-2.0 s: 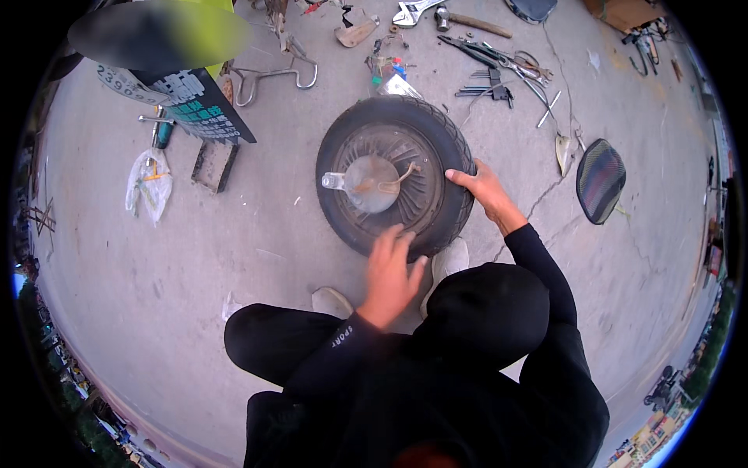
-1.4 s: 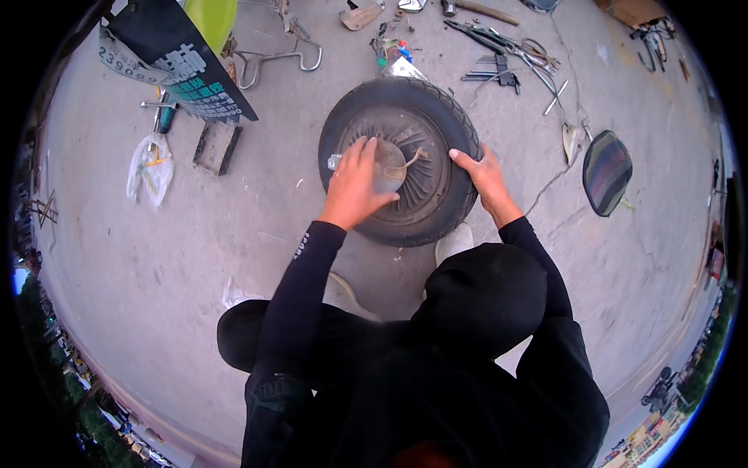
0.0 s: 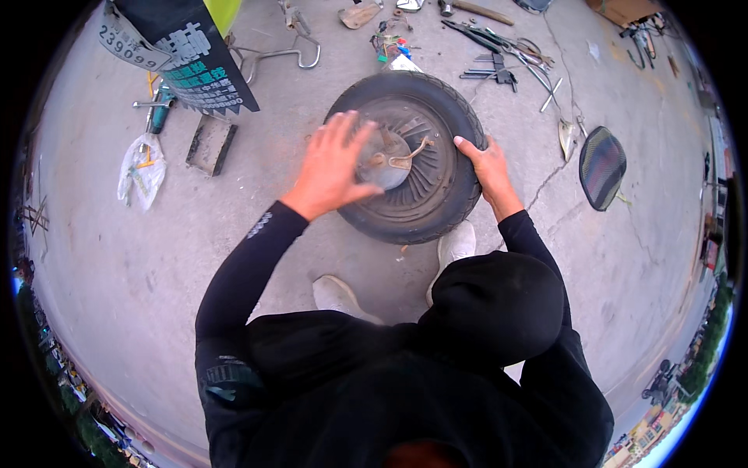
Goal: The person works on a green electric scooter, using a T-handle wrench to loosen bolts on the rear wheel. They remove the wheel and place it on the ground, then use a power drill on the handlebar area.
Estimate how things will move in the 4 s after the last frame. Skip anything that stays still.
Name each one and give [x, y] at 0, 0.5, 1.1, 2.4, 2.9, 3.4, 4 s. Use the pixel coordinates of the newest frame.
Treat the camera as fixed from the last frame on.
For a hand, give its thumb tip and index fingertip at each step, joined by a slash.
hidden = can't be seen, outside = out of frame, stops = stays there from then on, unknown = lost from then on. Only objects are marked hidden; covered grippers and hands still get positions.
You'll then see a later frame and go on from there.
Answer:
round metal drum brake plate with lever: [383, 159] [374, 161] [284, 176] [295, 161] stops
left hand: [368, 177]/[365, 121] [377, 188]/[377, 124] [299, 174]/[266, 149] [373, 176]/[372, 161] [381, 187]/[382, 171] [373, 184]/[371, 166] [382, 190]/[382, 176]
right hand: [458, 140]/[479, 138] [458, 141]/[483, 139] [458, 142]/[483, 138] [457, 146]/[478, 143] [460, 157]/[484, 150] stops

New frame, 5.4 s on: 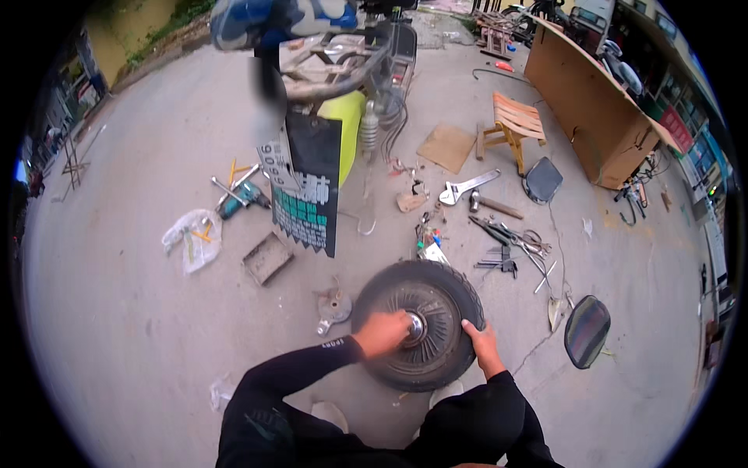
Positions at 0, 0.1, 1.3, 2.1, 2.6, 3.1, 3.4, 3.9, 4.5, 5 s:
scooter wheel with black tire and hub motor: [418, 325] [422, 336] [431, 341] stops
left hand: [404, 340]/[402, 334] [406, 345]/[404, 337] [251, 109]/[249, 116] [283, 238]/[277, 247] unknown
right hand: [463, 337]/[478, 331] [466, 333]/[478, 331] [445, 393]/[448, 390] [542, 412]/[536, 412] [634, 436]/[622, 443] [415, 363]/[424, 359] [350, 282]/[361, 290] [183, 133]/[198, 141] [160, 127]/[168, 137] [239, 13]/[255, 16]

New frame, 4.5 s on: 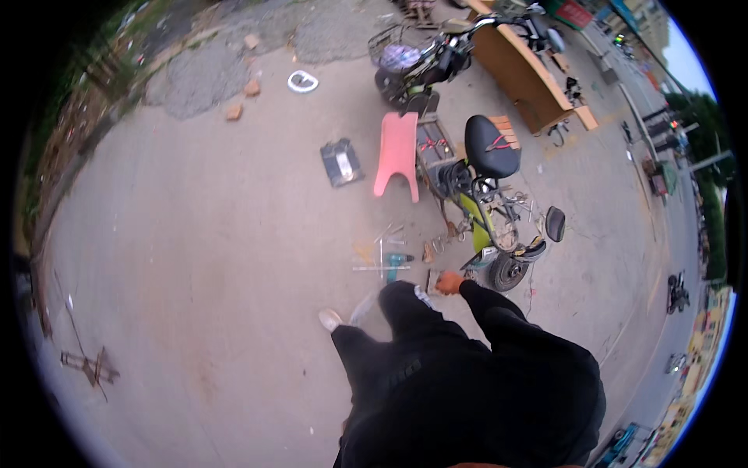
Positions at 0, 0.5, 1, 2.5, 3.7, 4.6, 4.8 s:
left hand: [359, 416]/[357, 416] [225, 290]/[228, 291] [237, 221]/[239, 227] [428, 31]/[441, 16] [429, 24]/[445, 16] [426, 29]/[440, 17] [429, 35]/[438, 21]
right hand: [432, 288]/[437, 287] [425, 186]/[438, 185] [441, 72]/[450, 85] [378, 68]/[383, 72] [339, 184]/[336, 189] [348, 184]/[344, 188] [341, 183]/[341, 188]

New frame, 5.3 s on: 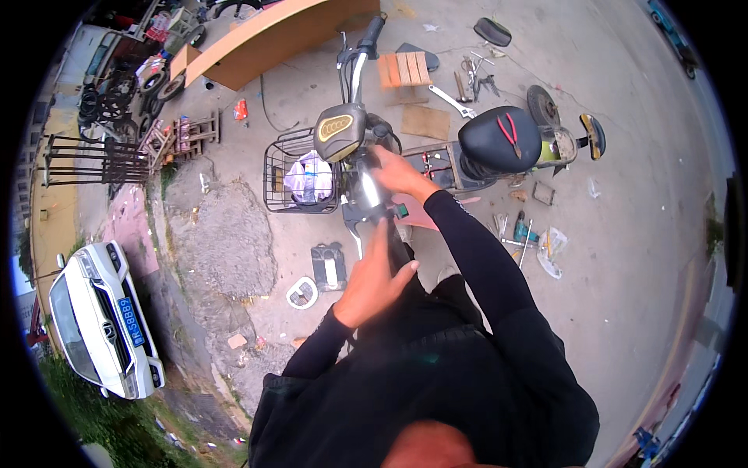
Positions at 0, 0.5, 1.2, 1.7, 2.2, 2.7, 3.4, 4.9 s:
teal cordless power drill: [524, 232] [524, 232] [524, 232] [524, 232] [524, 232] [524, 232] [524, 232] [554, 321]
left hand: [409, 262]/[378, 220] [364, 191]/[363, 176] [354, 152]/[334, 113] [351, 147]/[333, 108] [341, 133]/[329, 109] [400, 132]/[386, 110] [492, 101]/[480, 90] [585, 130]/[587, 102]
right hand: [375, 168]/[372, 149] [383, 175]/[373, 165] [387, 204]/[377, 187] [354, 220]/[366, 181] [348, 222]/[362, 183] [473, 246]/[473, 243] [509, 237]/[516, 229] [549, 322]/[545, 324]

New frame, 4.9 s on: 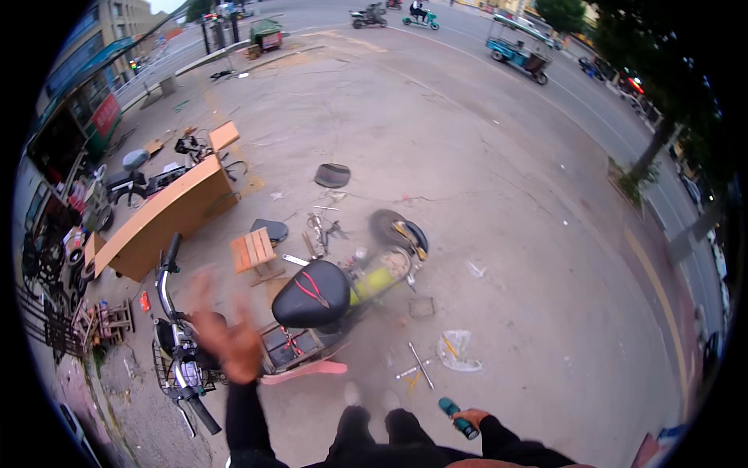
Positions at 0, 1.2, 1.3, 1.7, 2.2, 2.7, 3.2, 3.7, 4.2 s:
teal cordless power drill: [458, 418] [394, 399] [376, 398] [305, 373] [220, 336] [206, 337] [179, 323] stops
chrome scooter handlebar with headlight unit: [179, 336] [179, 336] [179, 336] [179, 336] [169, 343] [168, 347] [175, 343] stops
right hand: [452, 422]/[452, 423] [394, 421]/[390, 411] [381, 419]/[376, 411] [305, 388]/[304, 385] [219, 351]/[218, 355] [206, 354]/[206, 356] [183, 340]/[185, 341] stops

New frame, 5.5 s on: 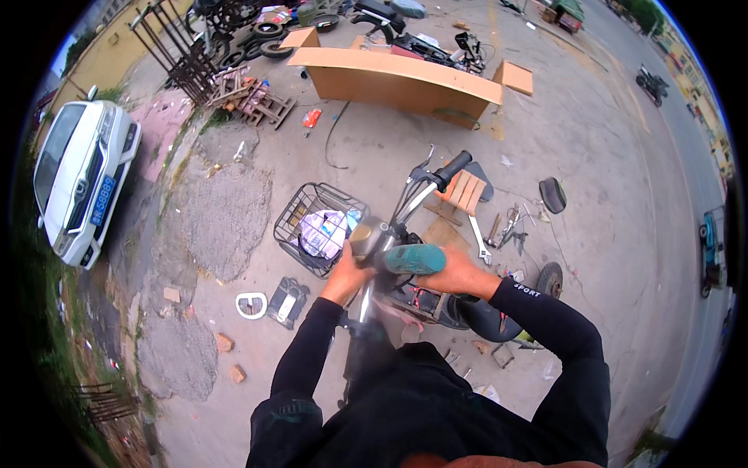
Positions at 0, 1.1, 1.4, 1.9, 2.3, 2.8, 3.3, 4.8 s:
teal cordless power drill: [413, 260] [396, 258] [397, 259] [410, 249] [414, 250] [409, 248] [416, 253] [427, 264]
left hand: [367, 271]/[341, 242] [363, 272]/[344, 243] [362, 273]/[342, 244] [367, 268]/[345, 239] [368, 268]/[348, 243] [370, 269]/[342, 242] [370, 270]/[343, 241] [361, 260]/[360, 254]
right hand: [414, 282]/[412, 266] [411, 282]/[415, 273] [412, 283]/[415, 272] [411, 275]/[408, 255] [416, 272]/[411, 256] [418, 267]/[407, 251] [422, 270]/[413, 256] [426, 285]/[421, 271]

